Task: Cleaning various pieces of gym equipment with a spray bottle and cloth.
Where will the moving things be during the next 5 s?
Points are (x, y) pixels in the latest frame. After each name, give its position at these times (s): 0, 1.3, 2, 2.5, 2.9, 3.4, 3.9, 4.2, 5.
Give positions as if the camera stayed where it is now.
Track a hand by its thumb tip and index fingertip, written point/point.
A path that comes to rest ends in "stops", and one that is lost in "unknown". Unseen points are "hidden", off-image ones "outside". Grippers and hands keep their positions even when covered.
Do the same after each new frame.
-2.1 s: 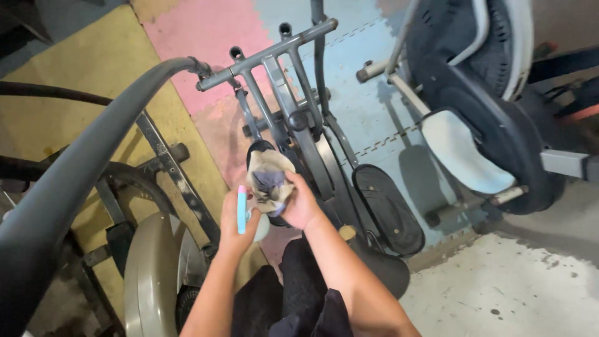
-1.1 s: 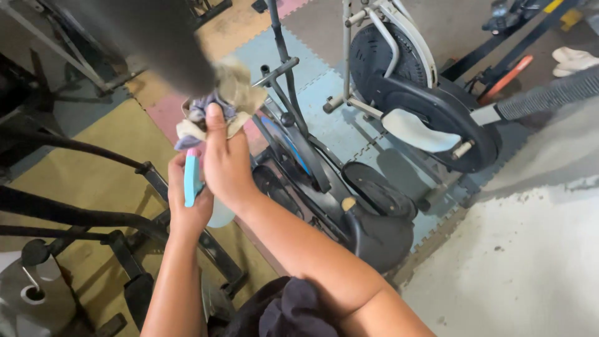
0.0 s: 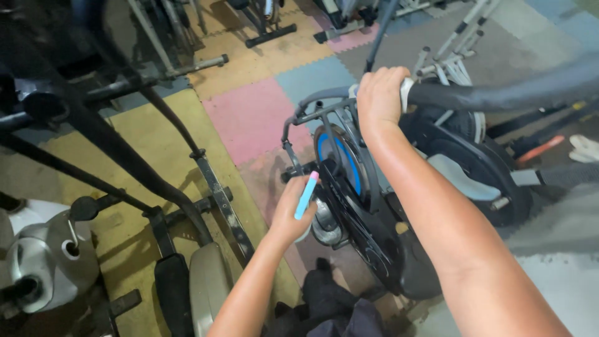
spray bottle with blue and pink nozzle: (304, 208) (282, 190) (283, 186) (283, 191) (285, 183) (358, 144) (410, 141) (428, 140) (423, 136)
beige and purple cloth: (393, 94) (327, 119) (313, 109) (326, 95) (352, 147) (542, 105) outside outside outside
left hand: (310, 204)/(315, 180) (285, 187)/(286, 169) (287, 184)/(287, 164) (287, 191)/(292, 169) (301, 168)/(301, 153) (368, 139)/(381, 74) (427, 134)/(458, 60) (437, 134)/(474, 60) (433, 126)/(458, 58)
right hand: (375, 87)/(382, 80) (315, 120)/(318, 114) (310, 134)/(305, 119) (324, 126)/(325, 113) (364, 141)/(354, 145) (515, 144)/(540, 97) outside outside outside

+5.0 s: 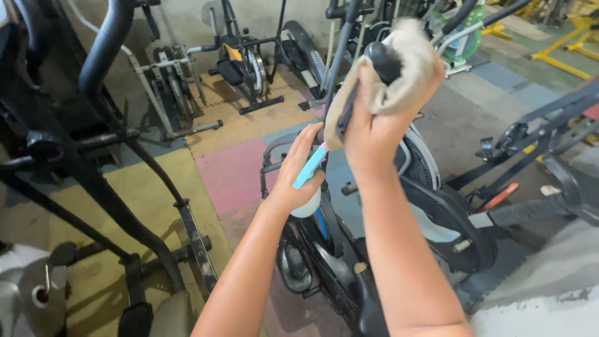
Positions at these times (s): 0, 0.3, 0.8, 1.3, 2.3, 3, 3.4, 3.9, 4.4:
spray bottle with blue and pink nozzle: (306, 183) (297, 185) (290, 188) (289, 188) (288, 194) (253, 233) (248, 254) (273, 287) (292, 311)
beige and purple cloth: (386, 82) (341, 104) (403, 89) (399, 82) (368, 110) (328, 137) (276, 185) (308, 264) (314, 309)
left hand: (316, 174)/(318, 124) (305, 177)/(308, 128) (301, 179)/(311, 130) (301, 180)/(311, 128) (299, 183)/(301, 134) (262, 228)/(263, 188) (258, 242)/(259, 224) (286, 291)/(289, 262) (298, 318)/(311, 293)
right hand: (379, 70)/(401, 53) (334, 90)/(334, 59) (347, 84)/(356, 70) (340, 119)/(326, 87) (298, 125)/(301, 95) (302, 135)/(307, 129) (246, 172)/(257, 170) (329, 259)/(314, 252) (337, 291)/(326, 285)

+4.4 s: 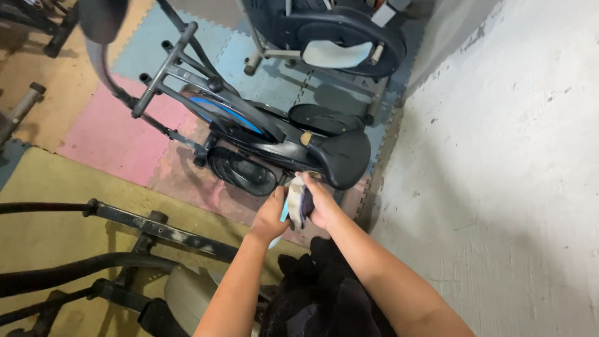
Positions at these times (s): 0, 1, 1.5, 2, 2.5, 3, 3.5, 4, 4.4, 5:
spray bottle with blue and pink nozzle: (283, 216) (333, 180) (364, 149) (373, 114) (394, 36) outside outside outside outside outside
beige and purple cloth: (299, 200) (348, 157) (385, 134) (396, 95) (424, 15) outside outside outside outside outside
left hand: (291, 217)/(288, 191) (338, 184)/(334, 163) (368, 152)/(366, 135) (378, 118)/(379, 101) (404, 33)/(405, 11) outside outside outside outside outside
right hand: (309, 173)/(296, 175) (357, 154)/(353, 157) (391, 125)/(386, 124) (402, 94)/(400, 88) (445, 10)/(430, 11) outside outside outside outside outside

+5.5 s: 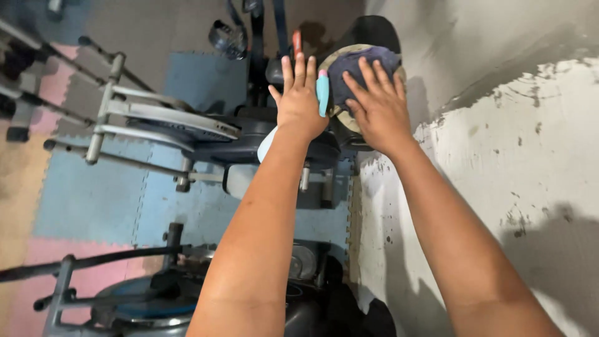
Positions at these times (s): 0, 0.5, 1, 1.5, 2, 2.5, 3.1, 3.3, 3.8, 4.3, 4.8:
spray bottle with blue and pink nozzle: (307, 110) (302, 116) (311, 125) (294, 151) (292, 163) (293, 159) (283, 152) (283, 149) (273, 140) (266, 141) (277, 135)
beige and purple cloth: (360, 80) (352, 54) (355, 58) (325, 69) (300, 59) (286, 98) (279, 99) (275, 101) (286, 107) (338, 111) (334, 112)
left hand: (321, 113)/(312, 57) (316, 122)/(305, 63) (318, 120)/(311, 66) (305, 145)/(296, 98) (299, 156)/(288, 118) (299, 150)/(285, 120) (292, 148)/(278, 116) (290, 142)/(275, 109) (281, 138)/(272, 113) (278, 134)/(272, 102) (286, 131)/(279, 108)
right hand: (347, 103)/(344, 75) (333, 73)/(331, 46) (338, 72)/(331, 52) (314, 105)/(292, 58) (291, 85)/(284, 48) (277, 107)/(285, 103) (284, 105)/(281, 93) (281, 111)/(273, 92) (291, 117)/(271, 91) (332, 151)/(315, 113) (314, 133)/(307, 92)

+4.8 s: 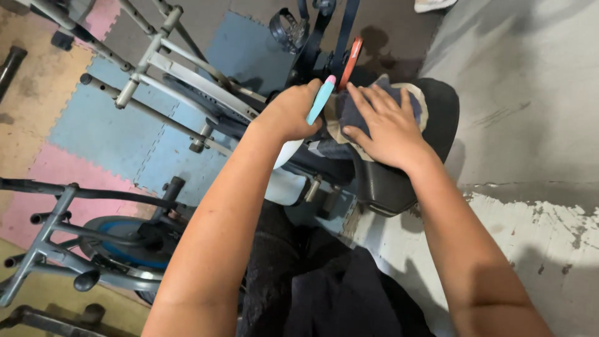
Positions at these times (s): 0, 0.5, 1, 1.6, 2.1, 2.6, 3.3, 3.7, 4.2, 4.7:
spray bottle with blue and pink nozzle: (307, 122) (323, 114) (307, 115) (318, 102) (324, 105) (320, 101) (300, 104) (308, 99) (253, 112) (240, 133)
beige and purple cloth: (374, 114) (383, 115) (388, 106) (407, 159) (390, 150) (420, 140) (417, 85) (399, 88) (346, 102) (260, 173)
left hand: (318, 119)/(317, 94) (333, 122)/(336, 95) (325, 120)/(329, 102) (335, 108)/(345, 82) (346, 113)/(353, 89) (343, 106)/(349, 82) (324, 112)/(329, 86) (336, 102)/(345, 75) (269, 119)/(283, 115) (254, 139)/(261, 128)
right hand: (347, 130)/(353, 85) (344, 118)/(353, 96) (353, 104)/(367, 78) (388, 147)/(426, 138) (364, 143)/(396, 135) (406, 122)/(439, 111) (400, 69)/(413, 62) (368, 72)/(377, 68) (315, 94)/(322, 84) (277, 186)/(276, 169)

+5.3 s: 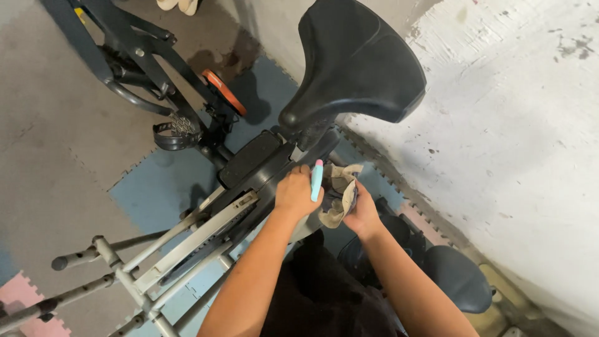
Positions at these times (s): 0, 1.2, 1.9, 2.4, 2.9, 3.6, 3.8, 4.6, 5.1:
spray bottle with blue and pink nozzle: (312, 195) (311, 208) (319, 206) (318, 207) (311, 208) (311, 204) (314, 202) (308, 225) (298, 221)
beige and purple cloth: (339, 193) (333, 158) (345, 160) hidden hidden (327, 164) (330, 164) (332, 161) (333, 160)
left hand: (319, 187)/(307, 176) (318, 205)/(310, 187) (323, 201)/(314, 185) (324, 202)/(316, 184) (318, 205)/(308, 188) (316, 202)/(312, 185) (319, 196)/(311, 180) (314, 220)/(306, 205) (305, 217)/(295, 201)
right hand: (354, 180)/(338, 176) (335, 147)/(328, 144) (328, 164)/(334, 144) (323, 152)/(328, 144) (325, 152)/(328, 137) (331, 169)/(327, 167) (339, 156)/(337, 152) (331, 157)/(334, 146) (323, 173)/(326, 155)

